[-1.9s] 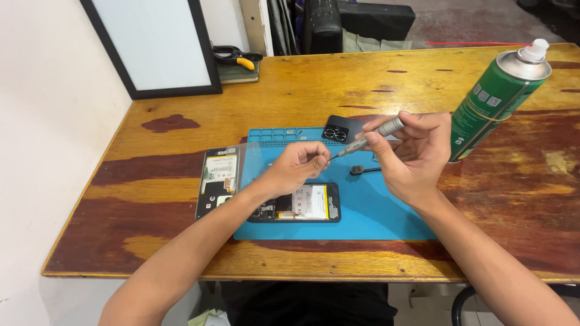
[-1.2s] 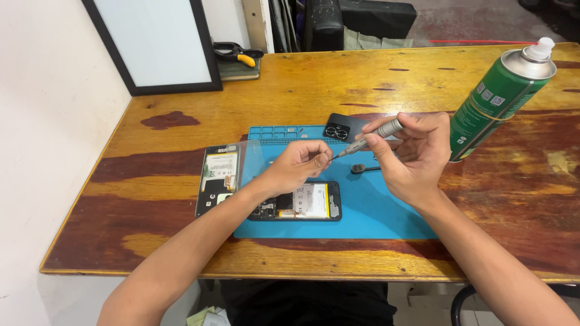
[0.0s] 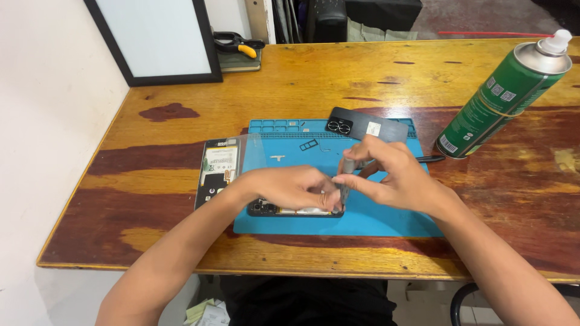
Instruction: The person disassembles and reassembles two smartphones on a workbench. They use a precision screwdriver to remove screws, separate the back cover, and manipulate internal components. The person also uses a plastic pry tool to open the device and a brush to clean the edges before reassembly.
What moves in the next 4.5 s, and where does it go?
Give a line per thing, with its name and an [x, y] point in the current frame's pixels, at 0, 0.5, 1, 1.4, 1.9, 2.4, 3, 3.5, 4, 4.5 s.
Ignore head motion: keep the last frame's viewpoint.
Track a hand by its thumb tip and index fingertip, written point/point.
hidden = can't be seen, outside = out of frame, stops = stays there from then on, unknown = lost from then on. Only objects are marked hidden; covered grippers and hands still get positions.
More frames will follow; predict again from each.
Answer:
silver precision screwdriver: [345, 181] [341, 179] [339, 179] [335, 185] [340, 179] [337, 184] [339, 187] [347, 185] [342, 180] [366, 125]
opened black smartphone: [295, 208] [291, 208] [284, 211] [277, 202] stops
left hand: [337, 201]/[338, 211] [336, 195]/[335, 211] [337, 202]/[332, 210] [321, 227]/[331, 204] [342, 210]/[340, 174] [326, 163]/[317, 156] [321, 157]/[323, 146] [334, 158]/[337, 150] [337, 151]/[331, 148] [327, 128]/[330, 139]
right hand: [342, 182]/[349, 158] [339, 185]/[343, 162] [339, 190]/[344, 171] [342, 202]/[346, 175] [346, 189]/[351, 171] [345, 193]/[345, 173] [359, 197]/[349, 176] [366, 185]/[360, 175] [346, 189]/[343, 165] [373, 131]/[396, 115]

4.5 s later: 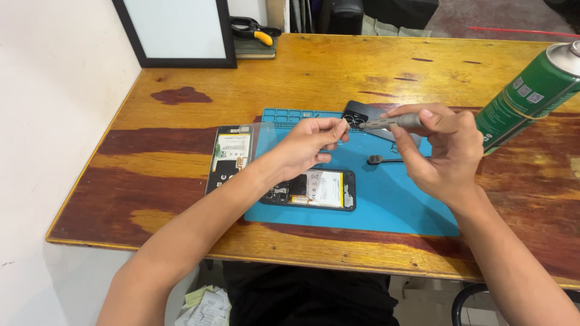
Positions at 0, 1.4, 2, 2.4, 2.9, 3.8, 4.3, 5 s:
silver precision screwdriver: [390, 122] [385, 126] [390, 123] [390, 123] [387, 124] [367, 146] [362, 149] [350, 163]
left hand: [345, 123]/[347, 135] [342, 121]/[343, 136] [340, 122]/[343, 134] [341, 125]/[343, 135] [344, 126]/[344, 138] [352, 150]/[350, 174] [348, 143]/[348, 166] [247, 76]/[248, 96]
right hand: [396, 128]/[424, 113] [389, 130]/[417, 123] [395, 128]/[425, 118] [398, 128]/[427, 118] [396, 129]/[424, 118] [369, 148]/[376, 130] [365, 154]/[374, 138] [354, 173]/[362, 155]

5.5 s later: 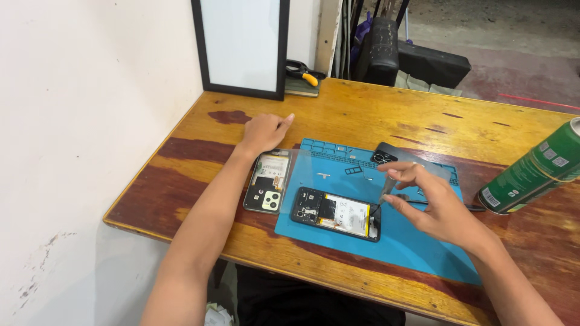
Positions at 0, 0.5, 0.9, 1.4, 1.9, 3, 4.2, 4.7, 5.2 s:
silver precision screwdriver: [388, 187] [392, 187] [401, 188] [456, 168] [457, 174] [464, 212] stops
opened black smartphone: [336, 214] [336, 214] [336, 214] [336, 214] [336, 214] [336, 214] [339, 226] stops
dark phone back cover: [405, 161] [405, 161] [405, 161] [405, 161] [405, 161] [372, 181] [340, 221] stops
left hand: [293, 117]/[284, 132] [295, 120]/[283, 139] [296, 120]/[287, 134] [298, 126]/[286, 140] [296, 127]/[285, 139] [299, 128]/[282, 147] [320, 169]/[306, 155] [323, 240]/[325, 201] [323, 241]/[325, 202]
right hand: [392, 203]/[395, 178] [385, 201]/[402, 183] [395, 200]/[398, 173] [422, 174]/[421, 146] [431, 182]/[434, 166] [381, 209]/[388, 174] [350, 250]/[348, 220] stops

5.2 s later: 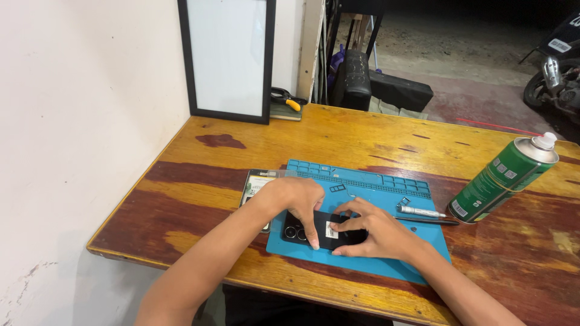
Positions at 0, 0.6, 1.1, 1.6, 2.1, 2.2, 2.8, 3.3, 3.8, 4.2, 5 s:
opened black smartphone: [324, 234] [324, 233] [327, 209] [339, 200] [345, 203] [346, 203] [348, 202] [347, 201] stops
dark phone back cover: [324, 228] [323, 228] [326, 206] [340, 189] [350, 192] hidden hidden hidden hidden hidden [360, 182]
small black cleaning brush: [419, 220] [419, 220] [419, 220] [419, 220] [419, 220] [417, 220] [411, 218] [409, 194] [414, 198] [417, 197] [411, 200]
left hand: [309, 250]/[309, 214] [309, 246]/[305, 210] [309, 226]/[315, 204] [323, 202]/[316, 198] [329, 200]/[332, 197] [329, 201]/[332, 195] [332, 195]/[336, 182] [332, 194]/[337, 180] [332, 194]/[337, 180] [332, 195]/[337, 185] [325, 199]/[323, 180]
right hand: [337, 257]/[334, 230] [338, 250]/[336, 224] [347, 217]/[340, 205] [356, 204]/[356, 196] [362, 209]/[362, 196] [375, 208]/[367, 194] [400, 223]/[396, 216] [388, 199]/[382, 192] [387, 204]/[379, 194] [383, 202]/[376, 193] [368, 210]/[365, 186]

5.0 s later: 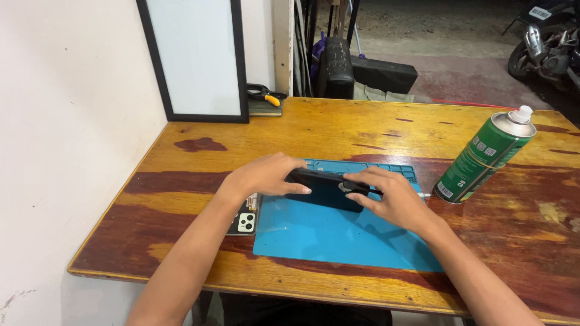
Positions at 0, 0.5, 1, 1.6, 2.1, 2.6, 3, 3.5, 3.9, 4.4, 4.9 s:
opened black smartphone: [327, 190] [325, 195] [330, 179] [330, 172] [314, 190] [320, 198] [327, 199] stops
dark phone back cover: [327, 176] [327, 177] [331, 162] [344, 177] stops
small black cleaning brush: [372, 190] [366, 197] [381, 189] [371, 208] [340, 224] [356, 220] [372, 212] [372, 197] [371, 199] [377, 195] [367, 215]
left hand: [308, 194]/[305, 174] [309, 200]/[307, 165] [315, 174]/[304, 158] [300, 142]/[325, 152] [303, 147]/[321, 156] [315, 153]/[329, 165] [337, 163]/[336, 166] [334, 162]/[330, 163] [334, 163]/[331, 163] [339, 167]/[338, 170] [336, 166]/[336, 168]
right hand: [351, 200]/[346, 176] [344, 205]/[348, 191] [354, 187]/[359, 187] [343, 202]/[348, 190] [330, 233]/[338, 226] [337, 225]/[371, 227] [350, 223]/[379, 227] [351, 201]/[372, 209] [348, 202]/[368, 213] [352, 199]/[373, 205] [346, 227]/[372, 225]

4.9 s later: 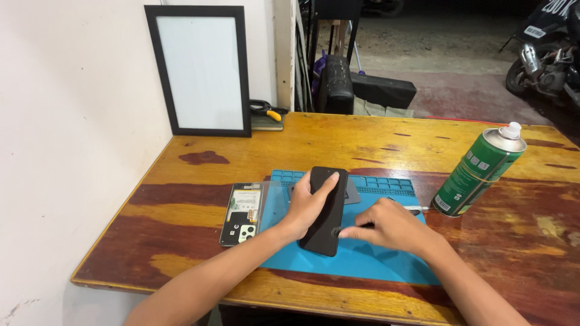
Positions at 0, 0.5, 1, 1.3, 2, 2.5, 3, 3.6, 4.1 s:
small black cleaning brush: [364, 226] [368, 218] [367, 213] [363, 220] [359, 219] [365, 216] [367, 208] [363, 213] [364, 215]
left hand: [335, 178]/[335, 180] [333, 175]/[334, 181] [332, 174]/[333, 182] [328, 171]/[332, 182] [323, 168]/[323, 172] [306, 159]/[321, 163] [341, 184]/[329, 162] [351, 199]/[330, 163] [348, 205]/[332, 164]
right hand: [345, 239]/[371, 237] [344, 225]/[373, 228] [344, 216]/[365, 227] [341, 222]/[367, 231] [338, 222]/[353, 230] [341, 231]/[358, 227] [342, 222]/[350, 197] [346, 224]/[346, 196] [344, 224]/[344, 194]

